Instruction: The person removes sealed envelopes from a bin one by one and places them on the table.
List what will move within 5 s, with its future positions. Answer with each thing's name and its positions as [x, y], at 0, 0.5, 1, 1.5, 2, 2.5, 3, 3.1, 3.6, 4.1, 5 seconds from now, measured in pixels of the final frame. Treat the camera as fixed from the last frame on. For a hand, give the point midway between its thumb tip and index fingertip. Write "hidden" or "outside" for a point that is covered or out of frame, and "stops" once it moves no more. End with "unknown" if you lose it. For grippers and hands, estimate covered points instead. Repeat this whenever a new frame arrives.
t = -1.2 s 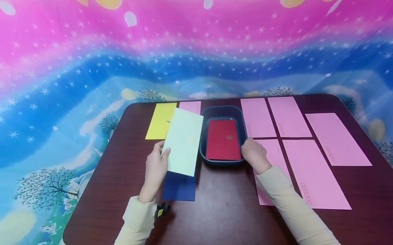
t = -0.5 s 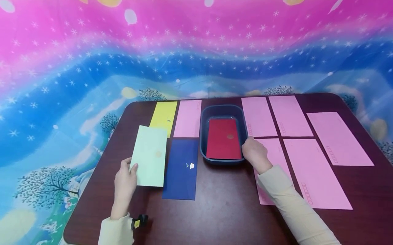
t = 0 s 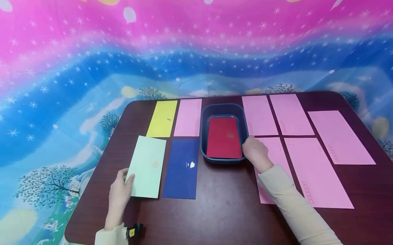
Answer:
left hand: [131, 172] [136, 178] [141, 179] [140, 178] [140, 178] [139, 178] [142, 169] [148, 164] [190, 149] [213, 146] [217, 146]

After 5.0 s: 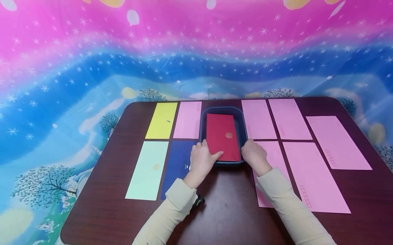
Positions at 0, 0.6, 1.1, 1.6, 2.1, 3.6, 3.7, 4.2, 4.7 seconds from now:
red envelope: [222, 137] [215, 134] [197, 127] [164, 127] [138, 133] [129, 139] stops
left hand: [217, 148] [209, 142] [188, 138] [154, 138] [128, 143] [116, 157] stops

